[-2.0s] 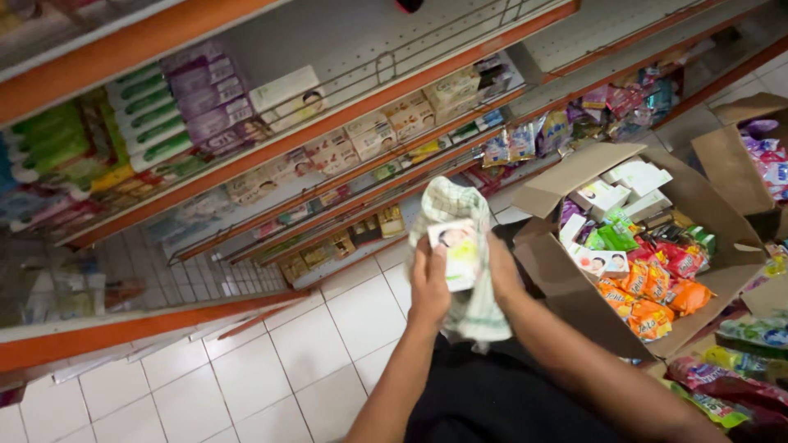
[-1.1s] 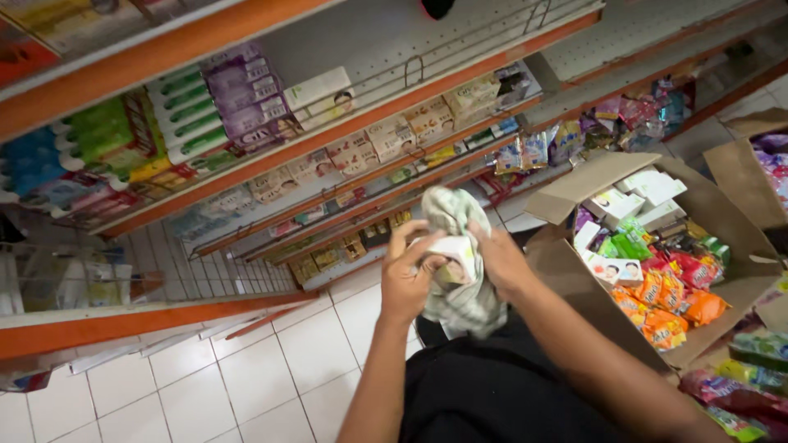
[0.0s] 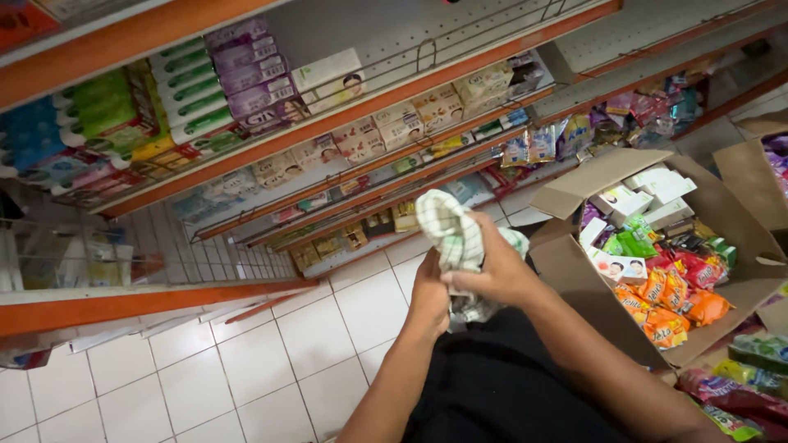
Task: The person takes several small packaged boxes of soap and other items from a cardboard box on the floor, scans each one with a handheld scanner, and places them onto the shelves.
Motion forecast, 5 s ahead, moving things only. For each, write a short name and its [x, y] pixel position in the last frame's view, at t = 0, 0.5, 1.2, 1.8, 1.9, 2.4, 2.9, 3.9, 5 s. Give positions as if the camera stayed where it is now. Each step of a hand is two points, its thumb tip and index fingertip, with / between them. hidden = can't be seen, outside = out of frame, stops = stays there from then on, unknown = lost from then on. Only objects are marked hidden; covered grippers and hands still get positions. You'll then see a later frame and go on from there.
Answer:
white soap box with a face picture: [463, 256] [445, 256] [497, 267] [532, 216] [523, 207] [493, 228] [383, 292] [394, 169] [367, 242]
green and white checked cloth: [458, 240] [462, 227] [530, 247] [676, 251] [689, 287] [683, 279] stops
black handheld barcode scanner: outside outside outside outside outside outside outside [473, 228] outside
left hand: [443, 246]/[460, 238] [450, 250]/[456, 244] [492, 247]/[505, 254] [509, 195]/[535, 196] [495, 193]/[530, 182] [464, 217]/[492, 204] [345, 316]/[358, 283] [346, 164]/[375, 161] [345, 249]/[353, 234]
right hand: [451, 270]/[462, 213] [460, 232]/[457, 212] [528, 228]/[521, 217] [703, 226]/[713, 229] [683, 254]/[703, 241] [590, 30]/[593, 22] outside [465, 263]/[468, 257] outside

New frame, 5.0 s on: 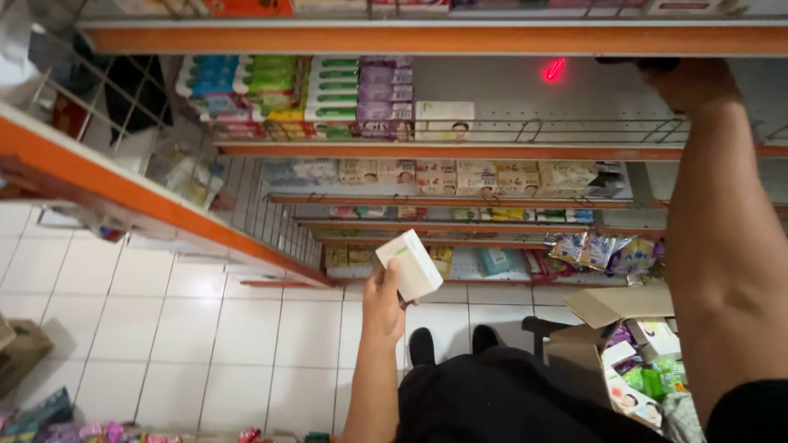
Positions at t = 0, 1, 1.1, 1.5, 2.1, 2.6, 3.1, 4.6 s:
white soap box with a face picture: [410, 265] [460, 232] [465, 231] [463, 231] [481, 176] [445, 98] [436, 99] hidden
green and white checked cloth: [681, 416] hidden hidden hidden hidden hidden hidden outside
black handheld barcode scanner: [646, 63] [636, 90] stops
left hand: [390, 262]/[402, 253] [451, 252]/[439, 222] [454, 250]/[446, 223] [432, 224]/[458, 206] [429, 198]/[430, 180] [400, 246]/[400, 236] [408, 271]/[411, 265] [661, 377]/[653, 350]
right hand: [644, 67]/[664, 41] [546, 199]/[539, 157] [503, 235]/[493, 195] [483, 258]/[476, 224] [493, 181]/[495, 152] [467, 101]/[468, 78] [454, 99]/[464, 78] outside

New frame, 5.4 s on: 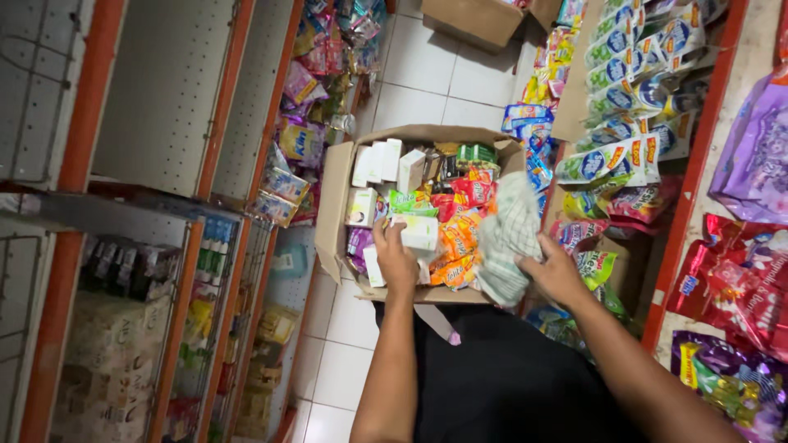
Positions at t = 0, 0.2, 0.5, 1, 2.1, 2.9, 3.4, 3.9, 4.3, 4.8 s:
green and white checked cloth: [508, 237] [479, 219] [423, 230] [408, 247] [427, 246] [444, 260] [412, 252] [411, 269] [418, 246] [402, 268]
white soap box with a face picture: [415, 233] [444, 260] [410, 279] [382, 280] [408, 259] [432, 284] [411, 277] [390, 307] [398, 287] [398, 293]
left hand: [401, 246]/[402, 225] [424, 266]/[427, 238] [444, 280]/[434, 229] [412, 256]/[407, 236] [436, 263]/[381, 244] [439, 297]/[412, 253] [431, 281]/[421, 263] [356, 299]/[364, 271] [377, 280]/[394, 258] [373, 288]/[371, 263]
right hand: [516, 258]/[518, 245] [489, 252]/[490, 245] [439, 269]/[445, 218] [417, 252]/[418, 218] [435, 220]/[413, 229] [437, 228]/[421, 223] [423, 237]/[416, 243] [421, 236]/[408, 231] [421, 210]/[404, 215] [403, 253]/[387, 248]

